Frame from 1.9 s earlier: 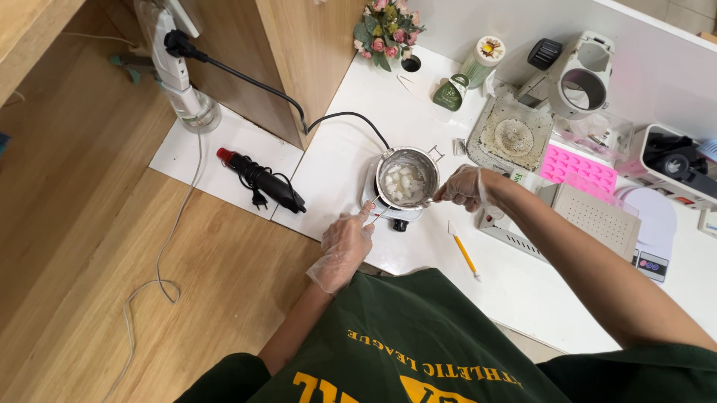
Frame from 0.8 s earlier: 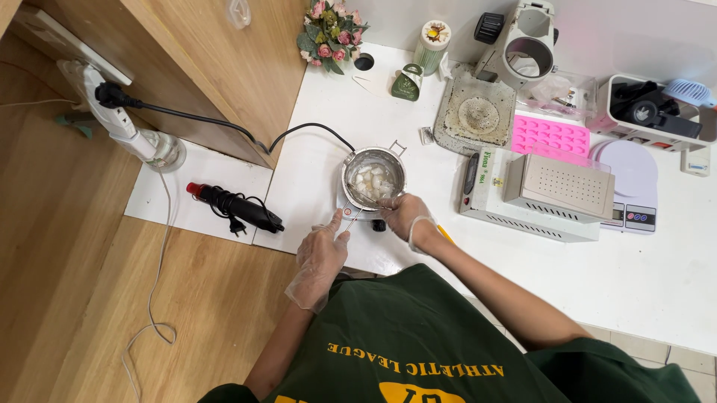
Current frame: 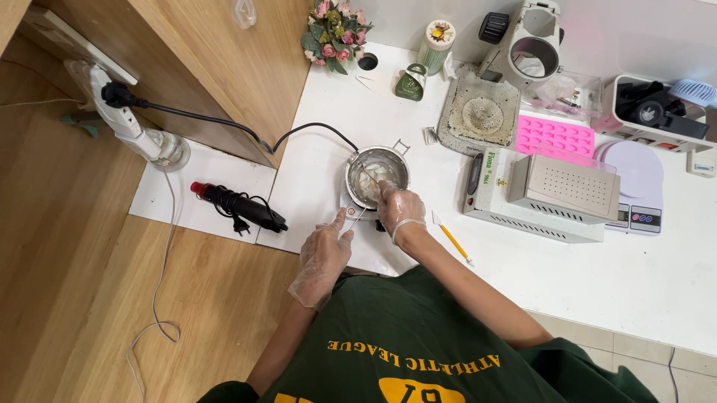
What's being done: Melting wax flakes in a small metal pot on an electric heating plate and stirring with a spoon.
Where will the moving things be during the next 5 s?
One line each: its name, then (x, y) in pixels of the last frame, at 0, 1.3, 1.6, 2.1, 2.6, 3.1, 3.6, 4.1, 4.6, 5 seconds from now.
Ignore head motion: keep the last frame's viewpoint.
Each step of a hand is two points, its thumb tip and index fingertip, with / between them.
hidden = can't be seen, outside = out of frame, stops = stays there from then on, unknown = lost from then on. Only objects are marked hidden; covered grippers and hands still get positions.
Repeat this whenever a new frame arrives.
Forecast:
small gold metal spoon: (372, 178) (413, 186) (414, 185) (397, 186) (397, 184) (401, 178) (389, 188) (395, 189) (384, 184) (384, 184)
right hand: (384, 197)/(381, 184) (438, 189)/(431, 184) (435, 190)/(430, 186) (410, 194)/(404, 185) (412, 193)/(404, 187) (415, 186)/(409, 179) (412, 188)/(404, 184) (413, 189)/(406, 187) (404, 188)/(397, 182) (402, 187)/(396, 181)

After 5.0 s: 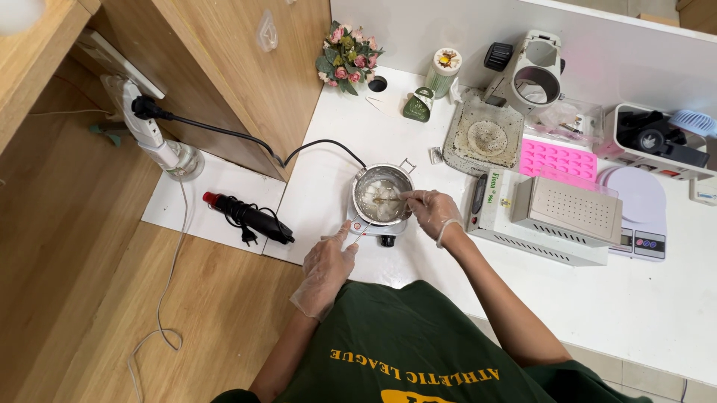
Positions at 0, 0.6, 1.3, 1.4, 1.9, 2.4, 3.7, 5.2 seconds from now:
right hand: (410, 202)/(404, 196) (419, 202)/(408, 196) (425, 204)/(415, 204) (426, 200)/(417, 198) (415, 205)/(407, 202) (407, 205)/(401, 201) (402, 211)/(395, 207) (396, 209)/(391, 204)

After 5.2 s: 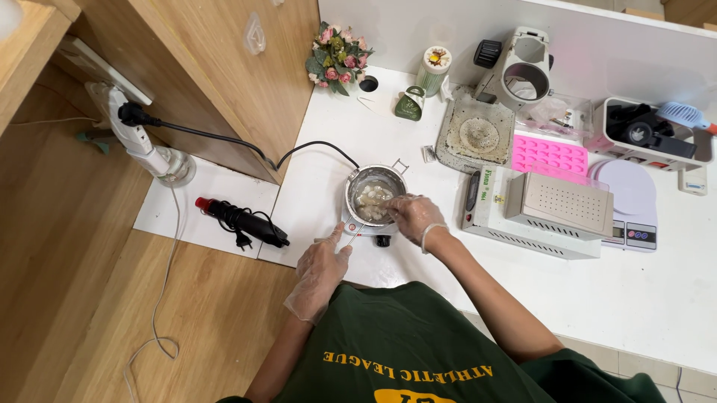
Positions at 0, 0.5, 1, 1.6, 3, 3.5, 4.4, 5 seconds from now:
small gold metal spoon: (379, 203) (396, 196) (385, 209) (387, 201) (396, 205) (393, 203) (380, 195) (390, 185)
right hand: (390, 210)/(385, 205) (405, 195)/(400, 195) (403, 213)/(395, 209) (403, 207)/(394, 206) (406, 208)/(401, 204) (406, 208)/(399, 204) (396, 205)/(387, 199) (407, 188)/(403, 184)

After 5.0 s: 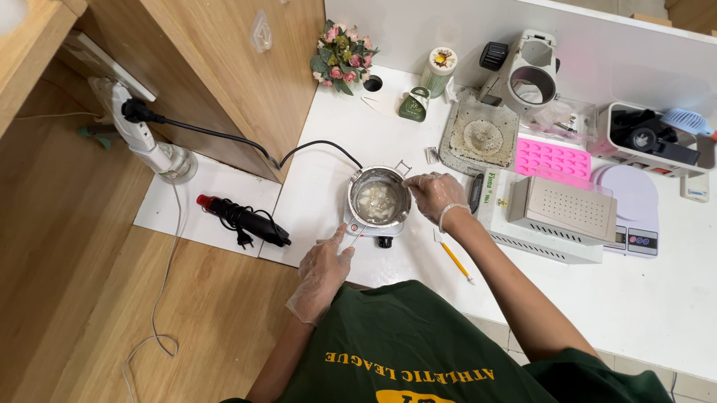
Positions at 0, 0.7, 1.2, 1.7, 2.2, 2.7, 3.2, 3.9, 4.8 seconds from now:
small gold metal spoon: (394, 185) (389, 212) (385, 209) (387, 205) (385, 202) (378, 193) (388, 190) (392, 208) (408, 200)
left hand: (351, 251)/(341, 226) (352, 251)/(342, 225) (352, 251)/(341, 225) (353, 254)/(344, 225) (353, 254)/(343, 226) (354, 253)/(345, 225) (354, 253)/(344, 227) (353, 253)/(344, 227) (346, 260)/(317, 238)
right hand: (412, 187)/(407, 184) (401, 223)/(397, 218) (395, 219)/(391, 214) (401, 221)/(393, 217) (391, 215)/(397, 214) (389, 201)/(393, 200) (407, 195)/(398, 190) (413, 210)/(404, 208) (424, 203)/(419, 196)

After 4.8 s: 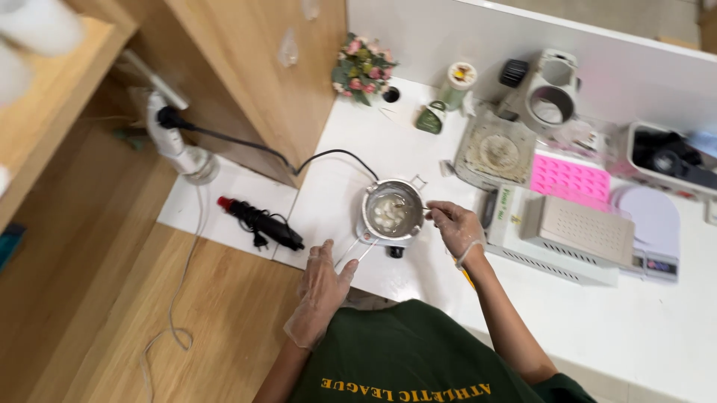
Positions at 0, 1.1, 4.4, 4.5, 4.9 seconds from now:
small gold metal spoon: (418, 208) hidden hidden hidden (405, 240)
left hand: (353, 264)/(326, 241) outside (262, 387)/(268, 399) (283, 351)/(283, 355) (345, 263)/(317, 242)

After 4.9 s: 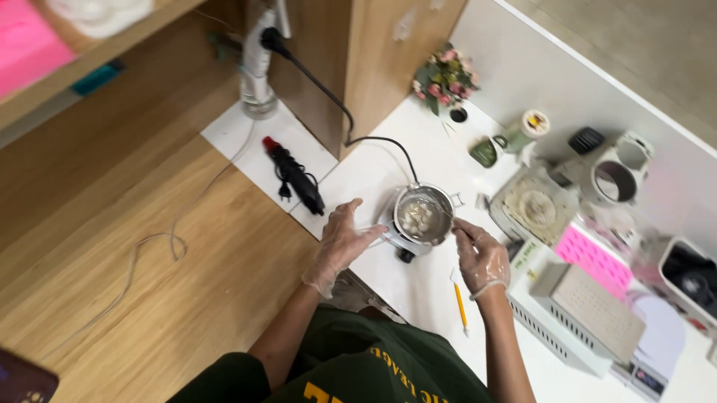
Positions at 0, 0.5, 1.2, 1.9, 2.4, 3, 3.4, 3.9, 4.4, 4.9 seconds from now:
small gold metal spoon: (446, 232) (448, 220) (455, 218) (443, 205) (437, 205) (432, 204) (429, 205) (428, 208) stops
left hand: (384, 229)/(359, 203) (382, 252)/(370, 222) (382, 253)/(375, 226) (377, 245)/(378, 223) stops
right hand: (459, 233)/(457, 222) (457, 219)/(452, 213) (464, 228)/(462, 220) (451, 210)/(453, 205) (451, 211)/(445, 200) (442, 214)/(440, 207) (440, 221)/(435, 205) (442, 220)/(434, 208) (436, 222)/(430, 208) (435, 220)/(428, 207)

